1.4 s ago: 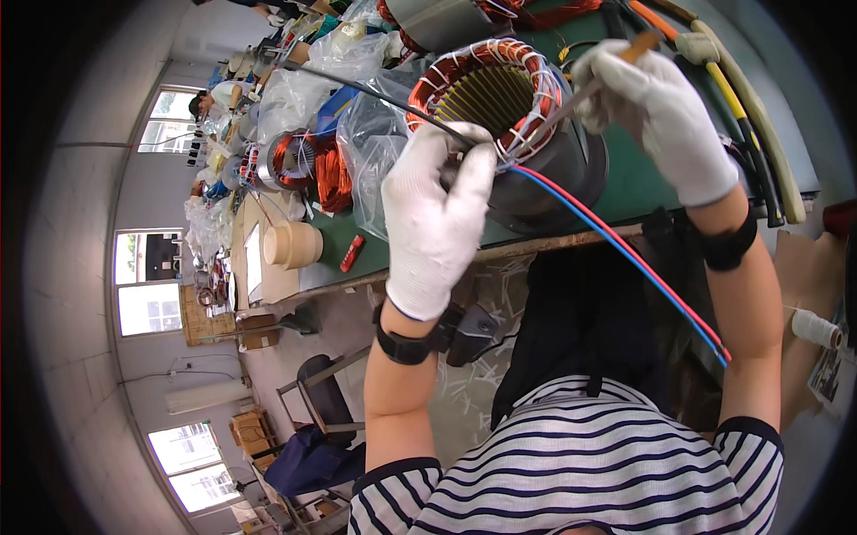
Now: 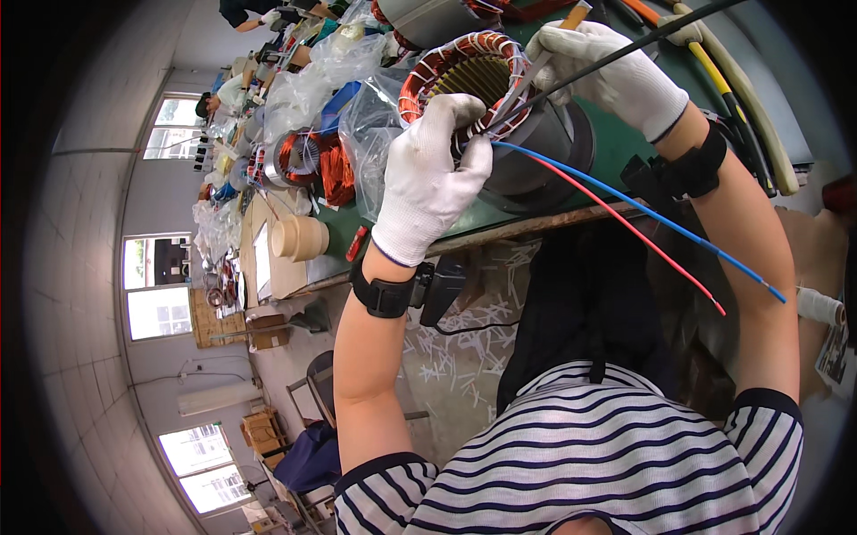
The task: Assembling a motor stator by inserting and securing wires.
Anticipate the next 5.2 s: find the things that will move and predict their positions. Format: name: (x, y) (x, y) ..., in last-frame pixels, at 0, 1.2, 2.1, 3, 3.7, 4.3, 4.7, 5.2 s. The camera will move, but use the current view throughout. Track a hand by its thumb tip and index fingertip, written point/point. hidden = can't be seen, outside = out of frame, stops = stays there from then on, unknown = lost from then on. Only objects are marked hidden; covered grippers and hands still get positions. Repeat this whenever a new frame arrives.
metal pick tool with orange handle: (546, 56) (566, 234) (627, 83) (623, 65) (587, 147) stops
red, blue and black lead wires: (629, 207) (556, 187) (617, 178) (624, 173) (480, 31) outside outside (607, 28)
motor stator with laced copper windings: (493, 118) (491, 114) (487, 112) (487, 116) (477, 127) (475, 132) (475, 132) (477, 116)
left hand: (479, 138)/(474, 109) (477, 143)/(483, 106) (490, 139)/(487, 113) (487, 147)/(491, 102) (502, 135)/(481, 99) outside unknown
right hand: (543, 35)/(531, 59) (577, 253)/(553, 214) (630, 78)/(605, 76) (655, 51)/(626, 55) (491, 85)/(501, 82) (470, 58)/(484, 47) (473, 66)/(485, 58) (535, 104)/(527, 100)

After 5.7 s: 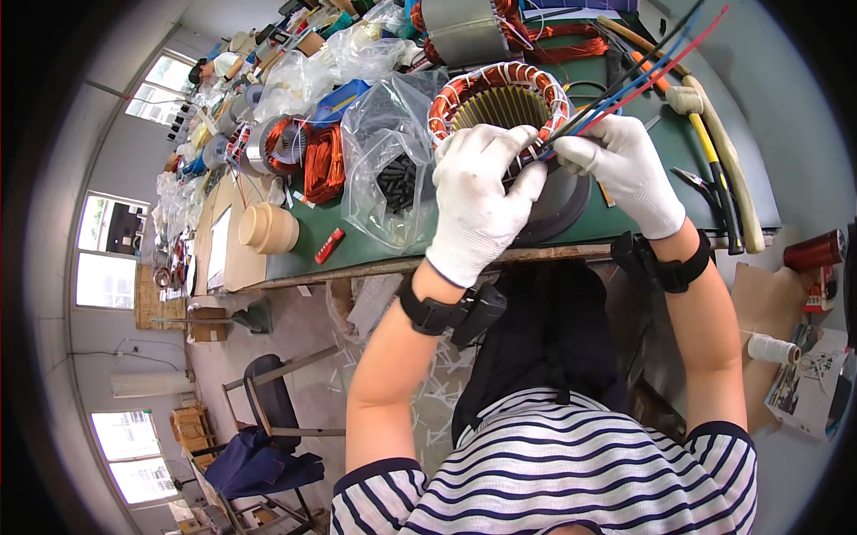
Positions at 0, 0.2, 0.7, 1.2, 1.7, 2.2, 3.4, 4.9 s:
red, blue and black lead wires: (629, 91) (624, 71) (553, 17) (667, 121) (651, 110) (571, 22) outside outside
left hand: (530, 165)/(529, 134) (568, 113)/(559, 90) outside (549, 66)/(535, 27) (537, 169)/(533, 131) (578, 64)/(574, 57) outside outside
right hand: (556, 144)/(546, 140) (546, 134)/(546, 121) (533, 139)/(547, 141) (564, 156)/(557, 139) (559, 156)/(548, 148) (533, 113)/(537, 109) (536, 93)/(530, 88) (532, 73)/(539, 78)

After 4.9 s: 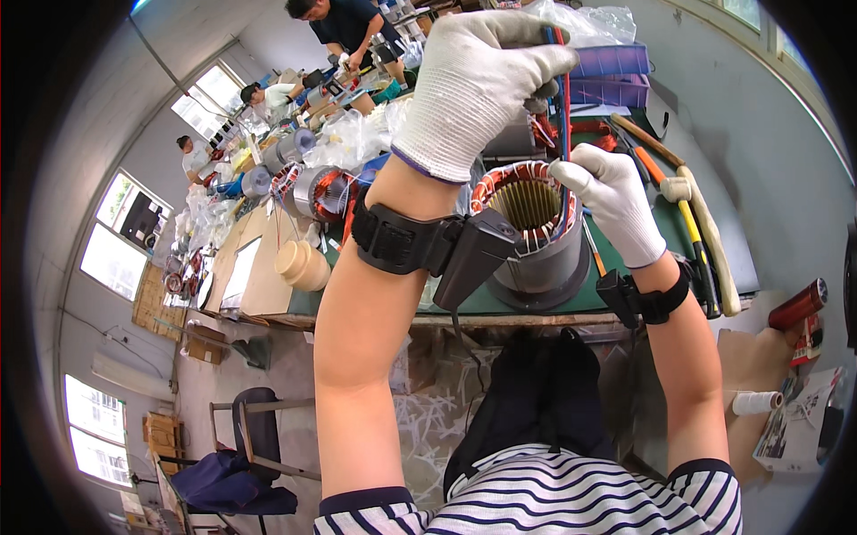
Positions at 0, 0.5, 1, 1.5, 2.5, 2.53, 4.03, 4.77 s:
red, blue and black lead wires: (564, 114) (644, 205) (652, 224) (646, 218) (601, 160) (595, 149) (649, 216) (579, 118)
left hand: (568, 54)/(561, 47) (542, 247)/(543, 217) (549, 237)/(545, 219) (546, 238)/(544, 220) (570, 189)/(572, 166) (572, 185)/(574, 168) (546, 238)/(551, 211) (582, 167)/(582, 164)
right hand: (553, 172)/(558, 175) (569, 232)/(562, 228) (570, 235)/(568, 229) (570, 229)/(568, 229) (561, 205)/(563, 204) (560, 205)/(564, 204) (566, 237)/(561, 226) (558, 194)/(560, 192)

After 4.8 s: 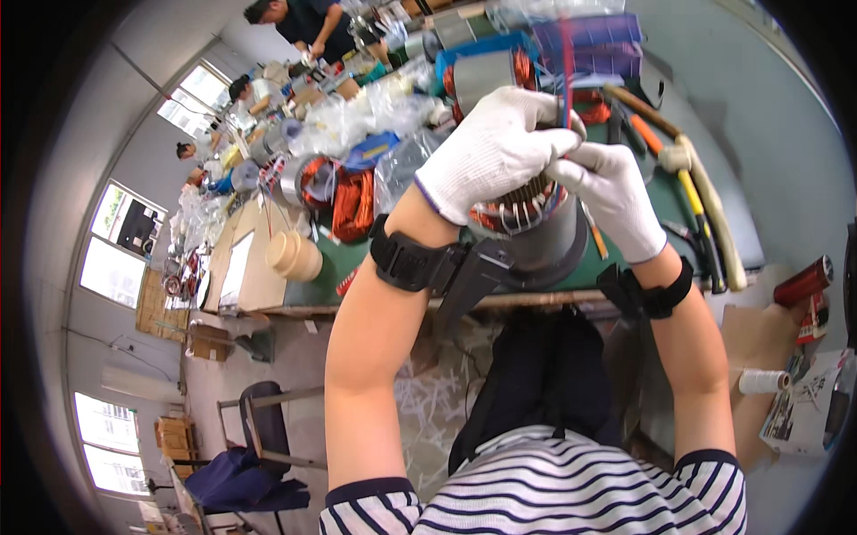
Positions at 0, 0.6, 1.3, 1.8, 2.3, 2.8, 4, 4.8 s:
red, blue and black lead wires: (566, 87) (551, 87) (638, 168) (638, 169) (647, 187) (579, 93) (548, 122) (555, 144)
motor stator with laced copper windings: (529, 221) (529, 221) (530, 211) (530, 209) (529, 208) (535, 213) (535, 213) (535, 203)
left hand: (572, 139)/(573, 136) (563, 17)/(558, 33) (542, 217)/(538, 184) unknown
right hand: (549, 169)/(551, 168) (539, 142)/(542, 143) (556, 207)/(550, 194) (559, 208)/(551, 197) (565, 210)/(559, 191) (548, 172)/(553, 175) (555, 156)/(542, 132) (603, 190)/(605, 190)

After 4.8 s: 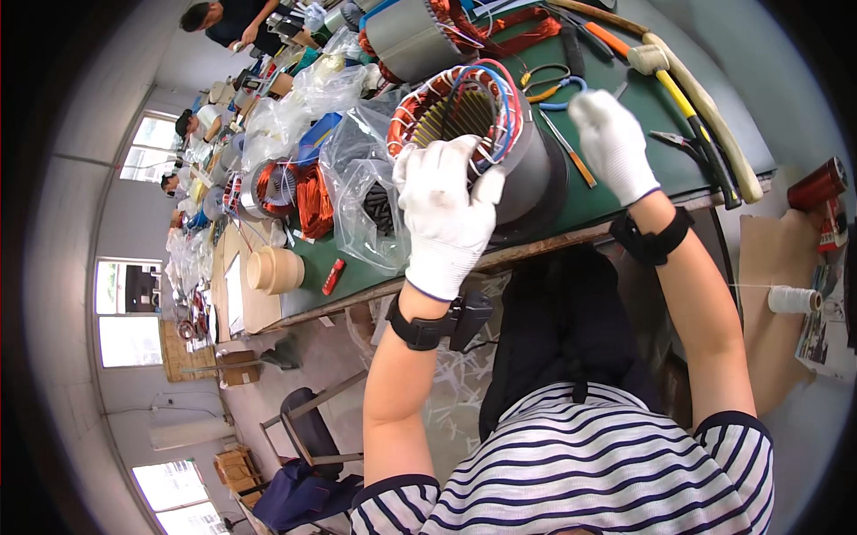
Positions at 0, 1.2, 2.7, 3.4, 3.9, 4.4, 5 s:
metal pick tool with orange handle: (568, 147) (594, 121) (517, 122) (514, 123) (506, 134) (572, 129) (543, 142)
red, blue and black lead wires: (493, 70) (416, 144) (349, 191) (360, 165) (372, 147) (394, 116) (354, 174)
left hand: (495, 171)/(473, 139) (472, 140)/(471, 126) (405, 165)/(431, 165) (396, 147)/(422, 156) (408, 130)/(434, 143) (437, 123)/(471, 136) (439, 177)/(466, 177)
right hand: (574, 109)/(576, 109) (622, 134)/(623, 131) (533, 109)/(553, 93) (524, 102)/(552, 86) (532, 107)/(560, 93) (596, 128)/(592, 118) (575, 131)/(562, 121)

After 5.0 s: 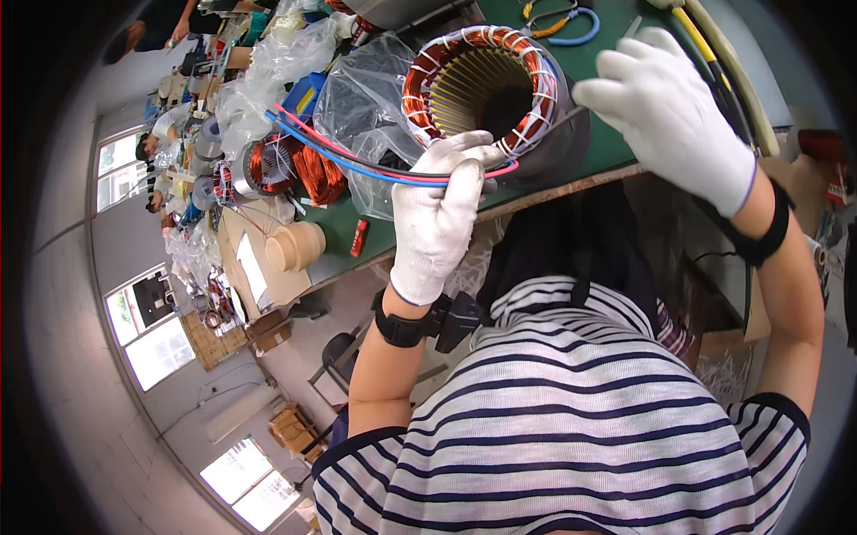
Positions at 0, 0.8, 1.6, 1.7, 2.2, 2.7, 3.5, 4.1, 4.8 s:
metal pick tool with orange handle: (573, 114) (541, 125) (547, 178) (539, 174) (630, 105) stops
red, blue and black lead wires: (375, 170) (387, 163) (400, 125) (455, 78) (606, 104) (563, 26) outside (590, 4) (631, 53)
motor stator with laced copper windings: (495, 104) (495, 104) (504, 103) (502, 103) (488, 103) (469, 112) (469, 112) (469, 112) (487, 100)
left hand: (471, 162)/(495, 153) (478, 164)/(505, 159) (493, 161)/(504, 138) (494, 163)/(502, 136) (509, 173)/(504, 138) (569, 112)/(576, 86) outside (469, 46)/outside (527, 146)/(511, 114)
right hand: (607, 107)/(595, 96) (581, 92)/(593, 81) (567, 200)/(569, 181) (552, 189)/(553, 181) (558, 172)/(546, 131) (547, 128)/(551, 115) (492, 105)/(493, 94) (559, 136)/(545, 117) (544, 134)/(541, 129)

